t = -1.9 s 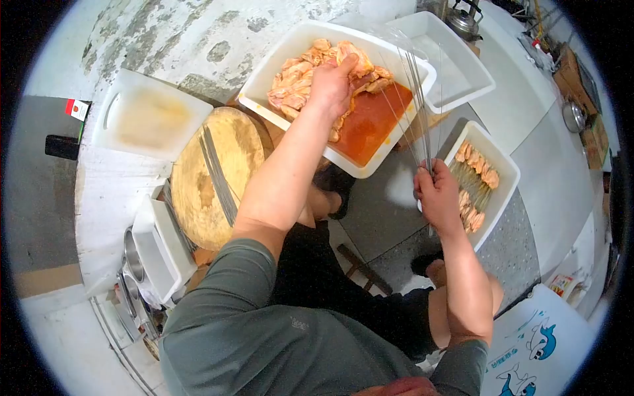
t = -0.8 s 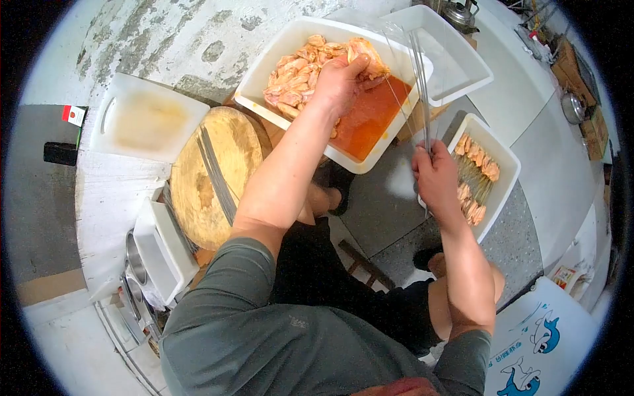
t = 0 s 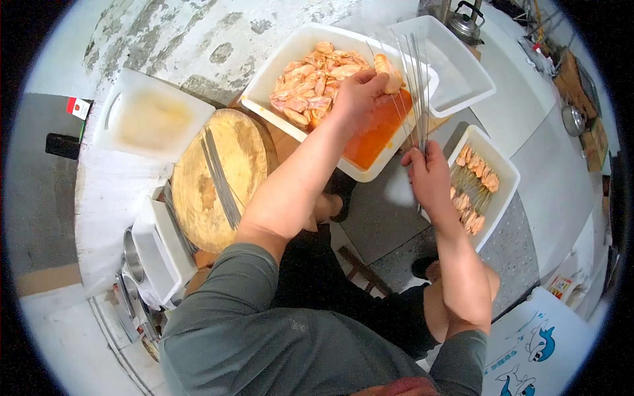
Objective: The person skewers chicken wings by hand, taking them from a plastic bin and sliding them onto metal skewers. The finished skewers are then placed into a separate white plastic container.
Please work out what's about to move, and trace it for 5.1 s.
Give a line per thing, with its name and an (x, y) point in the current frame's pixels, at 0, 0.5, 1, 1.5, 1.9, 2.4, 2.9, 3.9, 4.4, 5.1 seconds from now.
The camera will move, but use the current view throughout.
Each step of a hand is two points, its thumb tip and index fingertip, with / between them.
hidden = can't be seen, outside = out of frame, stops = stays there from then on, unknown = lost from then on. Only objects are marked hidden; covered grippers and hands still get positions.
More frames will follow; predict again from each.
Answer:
bundle of metal skewers: (421, 121) (427, 130) (424, 139) (419, 139) (412, 133) (414, 121) (415, 121) (427, 127) (489, 210) (475, 189)
marinated chicken wing: (387, 73) (353, 57) (343, 56) (354, 56) (367, 62) (375, 68) (371, 69) (401, 83) (495, 186) (493, 181)
left hand: (382, 74)/(388, 75) (354, 59)/(360, 62) (342, 54)/(347, 54) (357, 59)/(358, 61) (368, 67)/(372, 68) (377, 70)/(382, 75) (372, 67)/(377, 71) (384, 79)/(379, 81) (345, 136)/(340, 126) (349, 128)/(345, 120)
right hand: (414, 151)/(413, 155) (421, 156)/(420, 158) (420, 169)/(418, 172) (416, 168)/(415, 174) (406, 157)/(403, 164) (407, 140)/(403, 149) (408, 145)/(406, 148) (421, 146)/(417, 153) (478, 215)/(480, 218) (462, 193)/(462, 195)

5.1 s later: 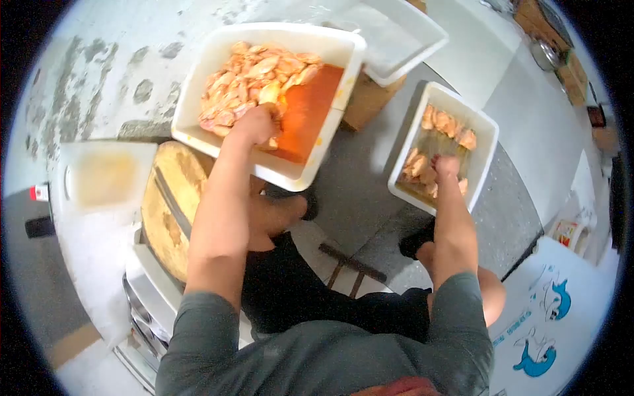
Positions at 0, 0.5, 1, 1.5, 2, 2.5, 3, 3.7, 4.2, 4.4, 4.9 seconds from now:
bundle of metal skewers: (451, 150) (489, 126) (499, 214) outside outside hidden hidden (364, 146) (362, 152) (358, 152) (354, 150)
marinated chicken wing: hidden (268, 96) (270, 110) (277, 102) (275, 103) (273, 100) (274, 96) (264, 64) (251, 61) (256, 57) (254, 56)
left hand: (279, 129)/(275, 120) (267, 136)/(267, 129) (276, 115)/(260, 107) (282, 104)/(266, 103) (276, 98)/(262, 103) (277, 98)/(262, 108) (275, 95)/(261, 102) (251, 69)/(255, 69) (234, 64)/(244, 63) (245, 60)/(252, 61) (243, 60)/(250, 59)
right hand: (437, 157)/(437, 160) (479, 141)/(477, 148) (508, 205)/(489, 182) unknown

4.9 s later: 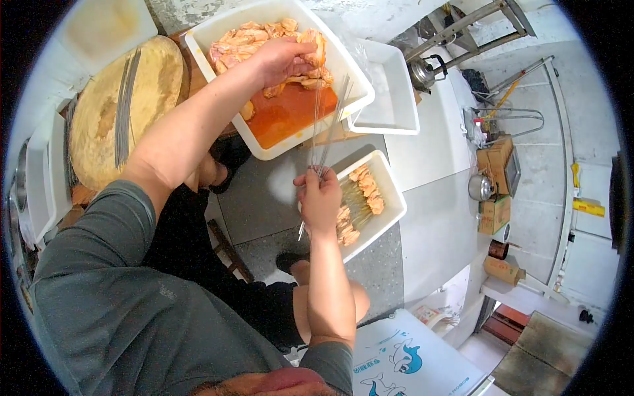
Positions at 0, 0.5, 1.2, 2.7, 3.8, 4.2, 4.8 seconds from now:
marinated chicken wing: (314, 48) (313, 47) (315, 48) (325, 60) (312, 44) stops
left hand: (315, 46)/(314, 48) (315, 44)/(315, 47) (320, 52)/(318, 53) (327, 70)/(325, 68) (316, 43)/(316, 46) stops

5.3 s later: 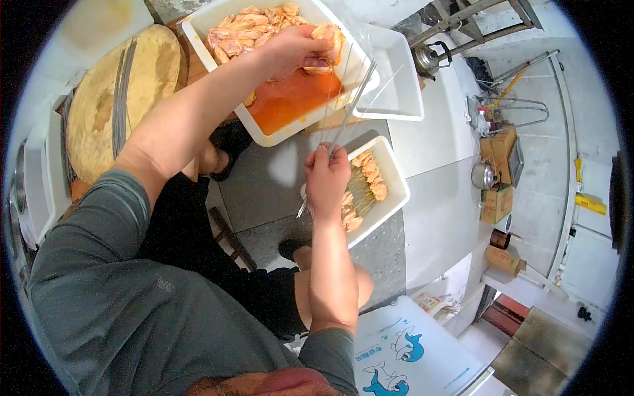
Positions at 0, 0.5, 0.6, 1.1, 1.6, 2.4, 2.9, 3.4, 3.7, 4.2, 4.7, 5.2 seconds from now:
bundle of metal skewers: (336, 139) (342, 126) (341, 120) (340, 113) (352, 121) (331, 134) (334, 132) (336, 123) (336, 113) (340, 109) (337, 117) (375, 207)
marinated chicken wing: (329, 44) (333, 44) (333, 45) (337, 55) (319, 34) (315, 29) (320, 32) (326, 38) (331, 42) (330, 49) (337, 61) (389, 204)
left hand: (332, 43)/(334, 48) (333, 46)/(336, 49) (332, 48)/(334, 52) (332, 49)/(335, 55) (321, 35)/(325, 40) (317, 26)/(321, 33) (323, 30)/(326, 36) (329, 39)/(331, 46) (331, 43)/(335, 51) (332, 47)/(333, 57) (334, 57)/(332, 64) (247, 99)/(248, 88)
right hand: (323, 145)/(318, 154) (325, 134)/(321, 141) (324, 128)/(320, 134) (324, 123)/(319, 125) (335, 134)/(329, 140) (316, 151)/(314, 150) (318, 149)/(314, 152) (316, 138)/(314, 142) (317, 125)/(313, 129) (324, 119)/(319, 123) (320, 127)/(316, 126) (361, 207)/(361, 208)

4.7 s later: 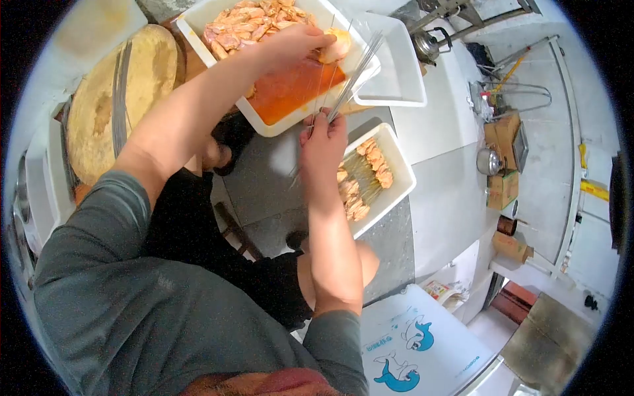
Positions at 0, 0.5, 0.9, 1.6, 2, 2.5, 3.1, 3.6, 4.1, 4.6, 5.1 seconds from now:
bundle of metal skewers: (339, 104) (382, 194) (372, 187) (383, 191) (418, 181) (335, 129) (332, 124) (333, 122) (330, 126) (331, 123) (335, 118)
marinated chicken wing: (335, 46) (392, 187) (390, 183) (386, 178) stops
marinated chicken wing: hidden hidden hidden (305, 61) (320, 61) (320, 29) (317, 24) (315, 21) (305, 17) (311, 20) (319, 27)
left hand: (332, 43)/(330, 51) (247, 91)/(248, 80) (250, 86)/(250, 78) (305, 64)/(297, 61) (327, 55)/(320, 57) (318, 33)/(320, 26) (314, 31)/(312, 18) (320, 23)/(317, 24) (310, 14)/(308, 17) (316, 19)/(312, 21) (324, 26)/(322, 30)
right hand: (322, 114)/(318, 114) (367, 194)/(367, 196) (364, 187)/(363, 185) (375, 191)/(373, 192) (410, 183)/(403, 187) (326, 147)/(321, 146) (321, 138)/(317, 143) (321, 137)/(318, 142) (318, 140)/(314, 144) (319, 138)/(318, 140) (325, 132)/(322, 135)

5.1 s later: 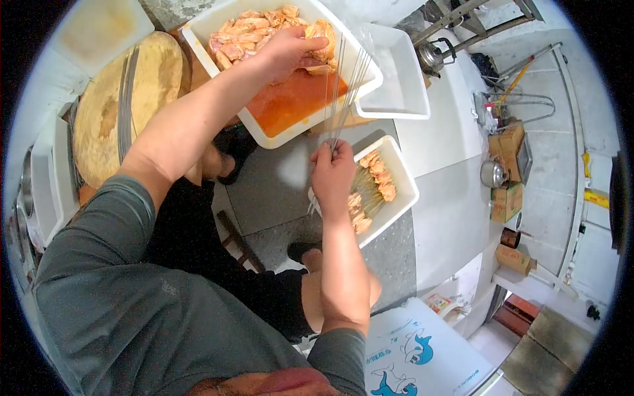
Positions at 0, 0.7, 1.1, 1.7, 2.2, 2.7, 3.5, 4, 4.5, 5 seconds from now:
bundle of metal skewers: (336, 132) (332, 120) (338, 112) (338, 112) (333, 113) (336, 115) (335, 128) (333, 125) (339, 117) (345, 109)
marinated chicken wing: (321, 40) (325, 43) (330, 53) (332, 52) (327, 43) (327, 42) (307, 23) (312, 27) (322, 35) (331, 50)
left hand: (326, 39)/(324, 42) (328, 42)/(330, 48) (333, 51)/(334, 59) (332, 52)/(334, 57) (328, 44)/(328, 51) (326, 44)/(329, 49) (306, 21)/(310, 24) (312, 24)/(318, 30) (323, 33)/(328, 38) (332, 50)/(335, 56)
right hand: (325, 145)/(322, 148) (320, 135)/(318, 136) (325, 124)/(321, 128) (324, 124)/(319, 127) (323, 131)/(321, 131) (324, 130)/(320, 132) (319, 144)/(319, 144) (317, 143)/(314, 145) (322, 131)/(318, 136) (330, 120)/(325, 124)

